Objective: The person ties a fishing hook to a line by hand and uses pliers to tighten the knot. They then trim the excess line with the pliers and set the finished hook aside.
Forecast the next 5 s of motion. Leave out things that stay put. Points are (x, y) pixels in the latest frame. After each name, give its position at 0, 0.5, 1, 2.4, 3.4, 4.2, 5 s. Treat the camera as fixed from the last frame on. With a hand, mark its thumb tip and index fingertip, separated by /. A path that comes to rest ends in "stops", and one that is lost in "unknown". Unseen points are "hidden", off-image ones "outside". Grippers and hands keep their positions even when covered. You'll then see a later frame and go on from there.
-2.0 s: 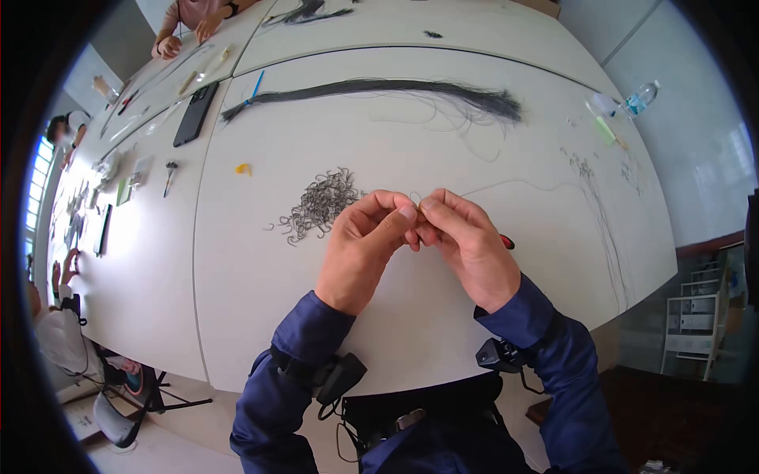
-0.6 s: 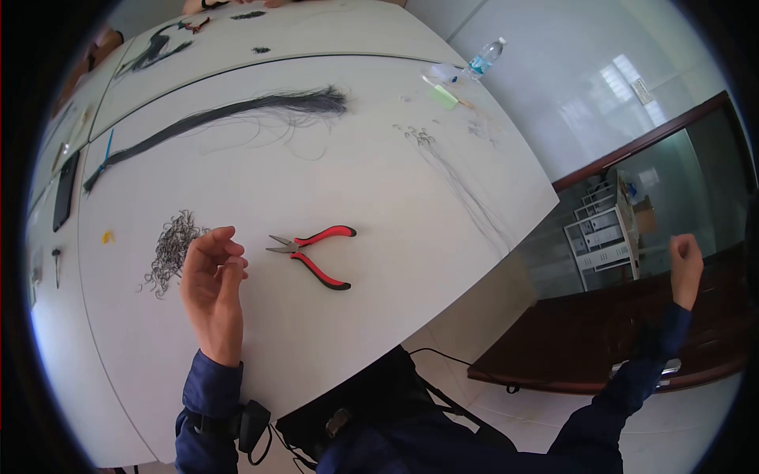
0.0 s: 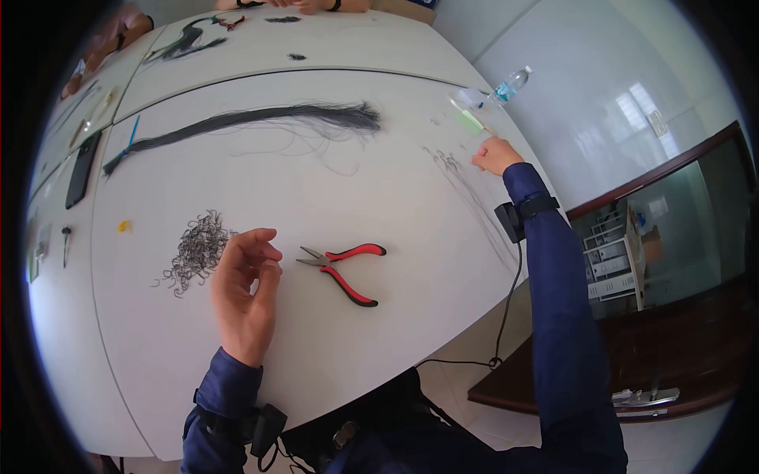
left hand: (266, 266)/(271, 237) (256, 256)/(258, 230) (176, 228)/(180, 214) (221, 236)/(214, 229) (226, 225)/(225, 228) stops
right hand: (472, 160)/(481, 165) (408, 168)/(413, 169) (229, 237)/(231, 226) (233, 224)/(235, 223) (248, 143)/(255, 139) outside outside

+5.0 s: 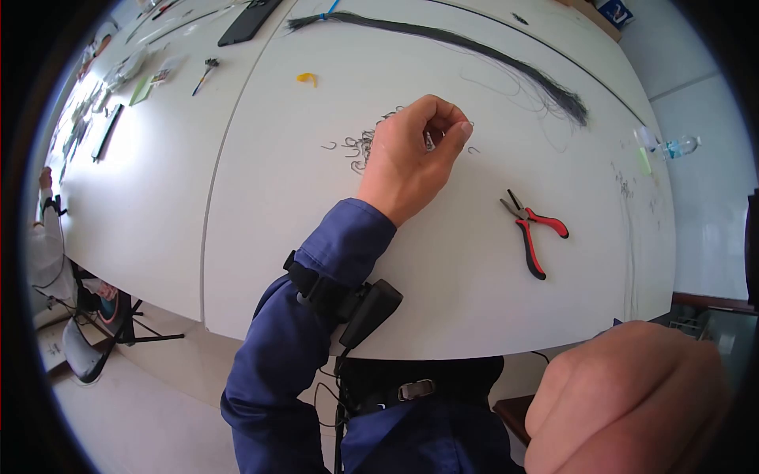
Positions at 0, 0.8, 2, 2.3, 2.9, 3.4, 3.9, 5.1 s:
small metal fishing hook: (471, 124) hidden (473, 126) (472, 126) (473, 126) (465, 112) (461, 111) (447, 98)
thin strand of fishing line: hidden hidden hidden hidden hidden (478, 86) (469, 98) (536, 168)
left hand: (464, 129)/(456, 130) (468, 130)/(461, 133) (465, 129)/(455, 131) (466, 130)/(457, 131) (466, 130)/(457, 133) (459, 112)/(455, 119) (451, 106)/(448, 109) (437, 93)/(459, 106)
right hand: outside/(589, 472) (451, 166)/(474, 201) outside (520, 463)/(478, 445) (492, 84)/(493, 79) (486, 79)/(489, 78) (471, 91)/(487, 101) (612, 215)/(605, 218)

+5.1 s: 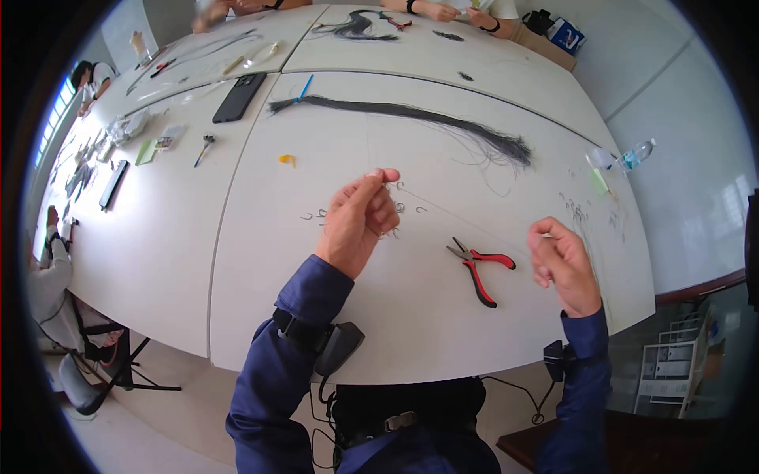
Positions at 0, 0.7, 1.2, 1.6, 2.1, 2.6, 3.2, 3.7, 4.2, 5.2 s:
small metal fishing hook: (384, 174) hidden hidden hidden (446, 211) (446, 205) (448, 208) (449, 211) (442, 197) hidden
thin strand of fishing line: (457, 216) (543, 227) (516, 203) (509, 201) (513, 204) (509, 201) (516, 205) (517, 207) (500, 199) (457, 227)
left hand: (376, 172)/(394, 179) (474, 236)/(469, 250) (425, 202)/(432, 173) (440, 213)/(437, 172) (443, 212)/(444, 214) (437, 201)/(442, 205) (447, 208)/(445, 215) (445, 213)/(445, 218) (432, 196)/(438, 202) (412, 175)/(417, 187)
right hand: (533, 238)/(530, 242) (472, 195)/(458, 204) (469, 201)/(464, 208) (447, 219)/(449, 216) (458, 212)/(458, 212) (453, 209)/(443, 216) (460, 211)/(458, 205) (461, 210)/(460, 208) (448, 230)/(447, 230) (502, 198)/(473, 225)

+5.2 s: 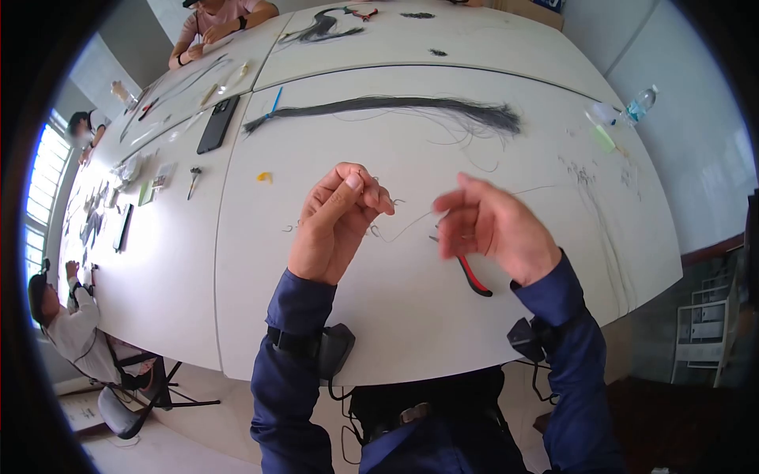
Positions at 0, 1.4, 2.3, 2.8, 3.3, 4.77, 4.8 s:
thin strand of fishing line: (415, 222) (326, 281) (424, 271) (422, 281) (423, 285) (416, 292) (416, 292)
red and black pliers: (467, 263) (471, 253) (505, 209) stops
left hand: (355, 176)/(364, 187) (303, 208)/(312, 226) (405, 216)/(403, 216) (411, 224)/(410, 221) stops
right hand: (466, 179)/(440, 214) (488, 251)/(486, 225) (436, 210)/(430, 216) (438, 203)/(432, 191) (433, 210)/(425, 208) (435, 210)/(435, 217) (435, 211)/(435, 218)

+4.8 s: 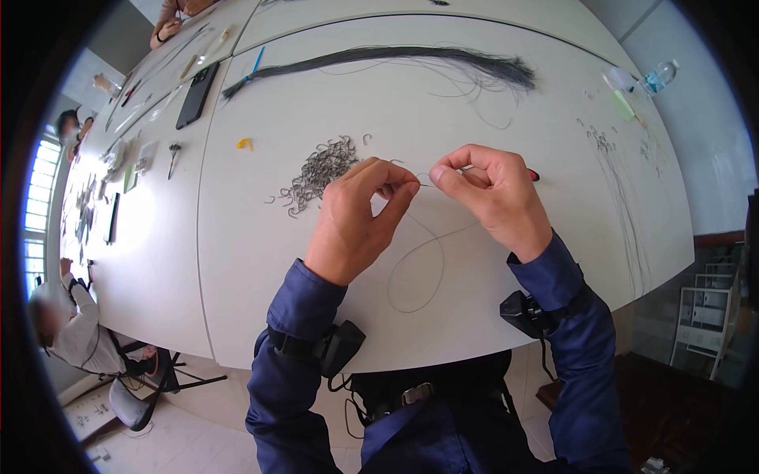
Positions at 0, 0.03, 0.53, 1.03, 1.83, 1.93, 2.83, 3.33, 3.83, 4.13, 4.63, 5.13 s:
small metal fishing hook: (422, 185) (422, 185) (420, 186) (420, 184) (423, 183) (423, 184) (426, 188) (425, 184) (418, 175) (410, 167) (421, 181) (431, 185)
left hand: (411, 189)/(406, 183) (410, 188)/(405, 183) (408, 189)/(404, 184) (409, 188)/(405, 184) (414, 187)/(408, 183) (414, 187)/(408, 183) (416, 191)/(415, 183) (415, 191)/(411, 188) (411, 177)/(411, 179) (403, 171)/(402, 171) (412, 189)/(410, 184) (423, 191)/(421, 189)
right hand: (440, 173)/(440, 182) (440, 174)/(440, 183) (431, 176)/(433, 180) (430, 180)/(430, 185) (433, 179)/(431, 185) (433, 177)/(431, 184) (432, 186)/(431, 191) (439, 179)/(434, 185) (427, 176)/(426, 182) (427, 192)/(426, 187) (434, 179)/(435, 175) (436, 172)/(433, 176)

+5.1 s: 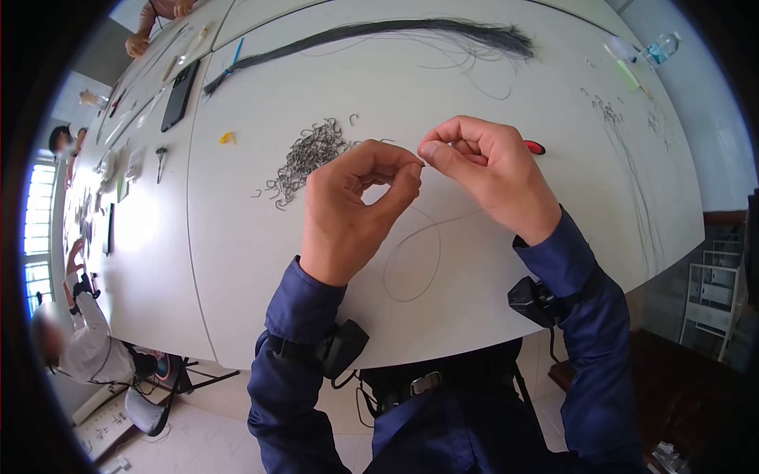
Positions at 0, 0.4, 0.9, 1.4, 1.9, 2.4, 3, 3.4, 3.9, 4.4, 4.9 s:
small metal fishing hook: (423, 165) (418, 156) (401, 140) (427, 165) (418, 154) (412, 152) (411, 157) (416, 163) (420, 165) (406, 146) (410, 155)
thin strand of fishing line: (414, 262) (411, 265) (411, 261) (428, 253) (429, 256) (427, 256) (426, 259) (427, 258) (426, 268) (424, 269) (437, 254)
left hand: (414, 172)/(412, 169) (409, 160)/(407, 156) (392, 150)/(389, 146) (413, 172)/(412, 166) (409, 162)/(404, 160) (405, 161)/(398, 159) (403, 169)/(395, 163) (408, 174)/(401, 167) (412, 174)/(407, 169) (398, 158)/(389, 152) (404, 163)/(400, 158)
right hand: (428, 149)/(426, 154) (426, 152)/(422, 161) (419, 169)/(419, 159) (440, 151)/(443, 149) (440, 145)/(444, 151) (437, 148)/(440, 154) (430, 159)/(434, 159) (431, 155)/(433, 155) (430, 152)/(421, 163) (418, 174)/(425, 162) (427, 161)/(435, 150)

